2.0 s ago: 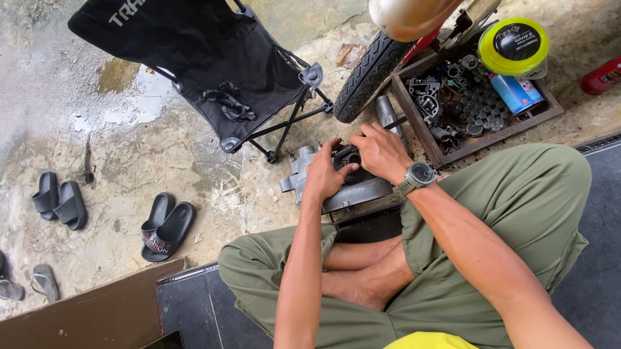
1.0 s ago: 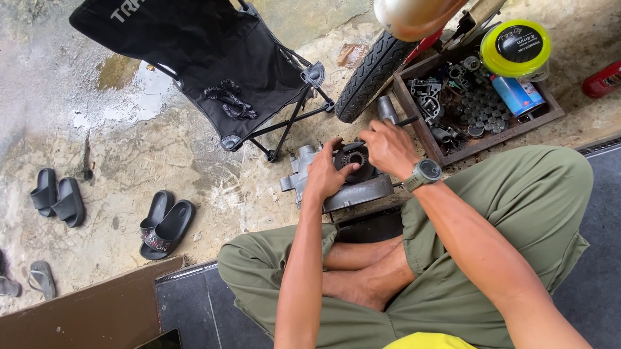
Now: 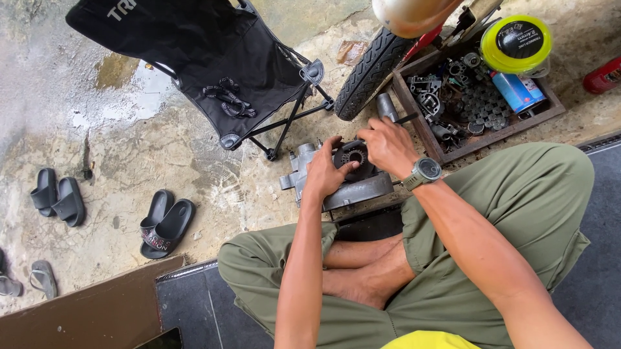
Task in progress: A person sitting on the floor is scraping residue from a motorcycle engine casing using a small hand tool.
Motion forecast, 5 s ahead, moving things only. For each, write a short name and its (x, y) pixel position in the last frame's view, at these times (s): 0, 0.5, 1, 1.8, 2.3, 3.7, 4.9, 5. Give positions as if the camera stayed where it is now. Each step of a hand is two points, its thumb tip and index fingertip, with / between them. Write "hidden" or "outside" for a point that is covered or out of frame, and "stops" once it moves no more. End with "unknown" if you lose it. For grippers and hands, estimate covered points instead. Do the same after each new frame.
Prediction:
right hand: (372, 137)/(364, 139) (369, 136)/(363, 138) (360, 142)/(357, 143) (357, 144)/(356, 146) (367, 135)/(359, 142) (360, 144)/(357, 145) (367, 138)/(363, 140) (366, 140)/(361, 141)

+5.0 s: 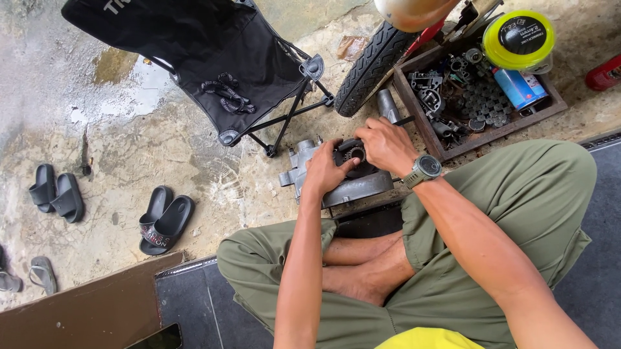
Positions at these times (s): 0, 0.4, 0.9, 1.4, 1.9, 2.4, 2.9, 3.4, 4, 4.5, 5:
left hand: (357, 161)/(340, 142) (357, 161)/(340, 139) (356, 160)/(342, 139) (358, 160)/(341, 138) (357, 160)/(341, 137) (357, 160)/(339, 136) (356, 160)/(340, 135) (354, 160)/(339, 135) (352, 161)/(341, 134) (362, 171)/(341, 141) (360, 173)/(356, 151)
right hand: (367, 137)/(361, 138) (364, 140)/(359, 140) (366, 138)/(364, 138) (361, 141)/(361, 142) (365, 136)/(369, 137) (368, 137)/(366, 136) (368, 132)/(362, 136) (374, 132)/(373, 133) (372, 133)/(366, 137) stops

